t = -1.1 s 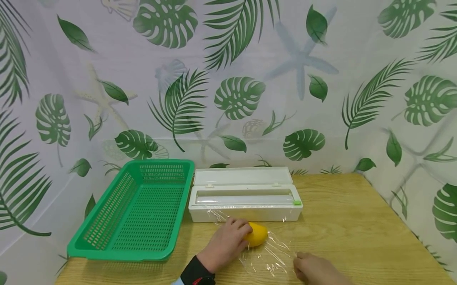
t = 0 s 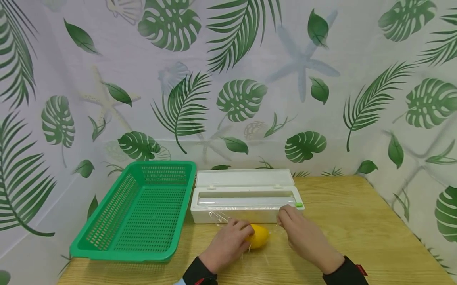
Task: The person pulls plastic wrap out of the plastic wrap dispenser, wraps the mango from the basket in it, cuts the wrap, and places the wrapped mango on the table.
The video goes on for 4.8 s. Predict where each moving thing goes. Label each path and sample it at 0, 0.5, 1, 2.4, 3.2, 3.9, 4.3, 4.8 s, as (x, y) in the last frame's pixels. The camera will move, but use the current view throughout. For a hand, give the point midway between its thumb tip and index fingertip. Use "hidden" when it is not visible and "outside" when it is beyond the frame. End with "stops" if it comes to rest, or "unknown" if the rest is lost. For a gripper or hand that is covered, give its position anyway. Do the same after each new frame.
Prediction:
yellow mango: (256, 237) (256, 236) (251, 236) (252, 236) (249, 235) stops
clear plastic wrap sheet: (262, 230) (250, 225) (245, 225) (251, 230) (249, 230) (249, 225) stops
left hand: (257, 230) (256, 229) (254, 224) (254, 220) (240, 230) (245, 226) stops
right hand: (283, 214) (264, 204) (255, 207) (264, 223) (264, 228) (259, 224) stops

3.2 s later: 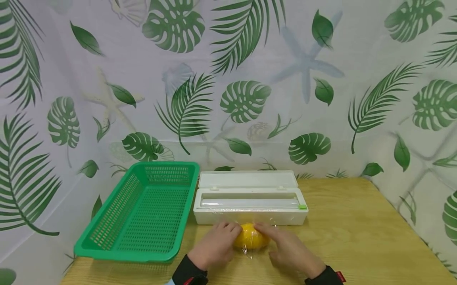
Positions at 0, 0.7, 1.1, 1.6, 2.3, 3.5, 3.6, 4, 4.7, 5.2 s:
left hand: (243, 232) (248, 228) (248, 224) (249, 227) (249, 229) (247, 227) (247, 226) (247, 223) stops
right hand: (267, 230) (261, 226) (261, 222) (260, 224) (263, 225) (265, 227) (264, 227) stops

